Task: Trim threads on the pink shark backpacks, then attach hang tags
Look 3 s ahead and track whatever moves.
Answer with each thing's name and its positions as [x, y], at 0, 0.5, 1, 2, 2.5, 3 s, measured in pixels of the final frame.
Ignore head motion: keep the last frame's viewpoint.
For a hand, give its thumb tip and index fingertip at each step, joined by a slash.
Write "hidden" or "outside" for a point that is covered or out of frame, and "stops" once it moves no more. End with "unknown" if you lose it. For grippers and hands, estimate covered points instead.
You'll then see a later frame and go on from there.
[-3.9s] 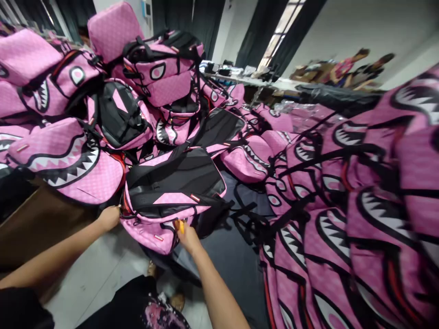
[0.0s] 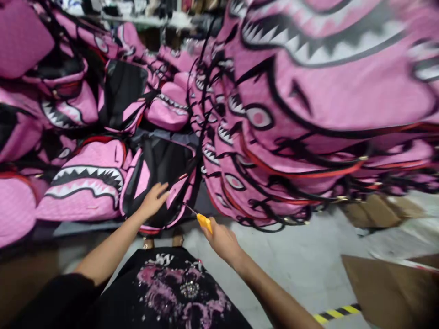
yellow air blow gun: [204, 222] [177, 227] [185, 221] [177, 258] [177, 249] [183, 254]
left hand: [162, 194]/[161, 187] [132, 195]/[137, 199] [132, 189]/[146, 194] [145, 197]/[149, 197] [162, 199]/[168, 185] unknown
right hand: [202, 229]/[205, 227] [178, 235]/[182, 227] [184, 226]/[189, 218] [173, 263]/[177, 261] [171, 253]/[177, 246] [180, 262]/[185, 253]

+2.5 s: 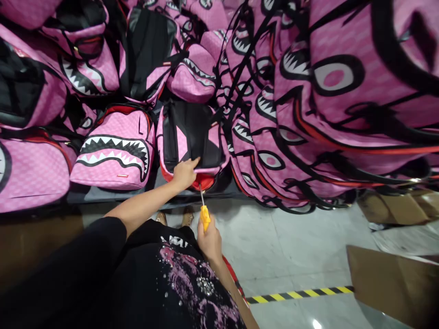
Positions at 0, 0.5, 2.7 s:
yellow air blow gun: [205, 218] [209, 222] [203, 189]
pink shark backpack: [192, 143] hidden [197, 153]
right hand: [200, 220]/[204, 215] [208, 228]/[210, 221] [207, 176]/[199, 185]

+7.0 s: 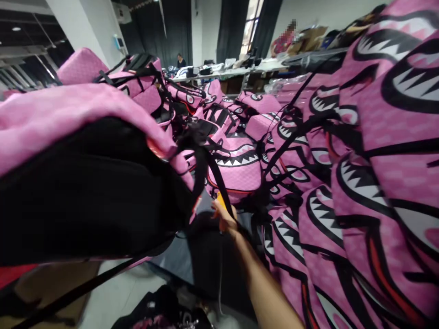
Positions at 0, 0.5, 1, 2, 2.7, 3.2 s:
yellow air blow gun: hidden outside outside [203, 222] [243, 239] [279, 301]
pink shark backpack: hidden [195, 247] [195, 247] [195, 248] [198, 240] [199, 238]

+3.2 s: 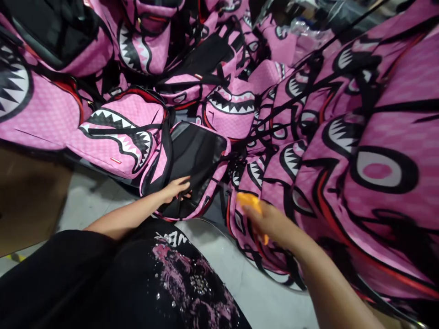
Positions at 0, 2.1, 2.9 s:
yellow air blow gun: [250, 204] [206, 216] [184, 261]
pink shark backpack: [189, 169] [193, 169] [198, 158]
left hand: [190, 186]/[190, 179] [155, 167]/[164, 172] [156, 156]/[170, 169]
right hand: [244, 205]/[246, 212] [202, 216]/[206, 211] [181, 255]/[185, 252]

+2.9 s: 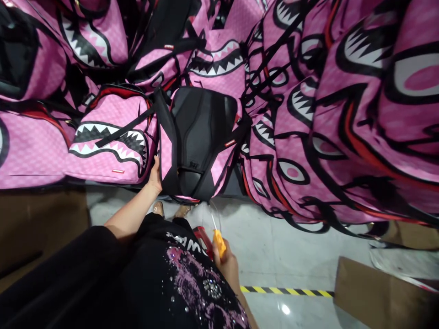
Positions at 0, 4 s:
yellow air blow gun: [219, 243] [216, 180]
left hand: [155, 155]/[174, 162] [200, 134]/[207, 134]
right hand: [214, 239]/[216, 234] [225, 169]/[215, 180]

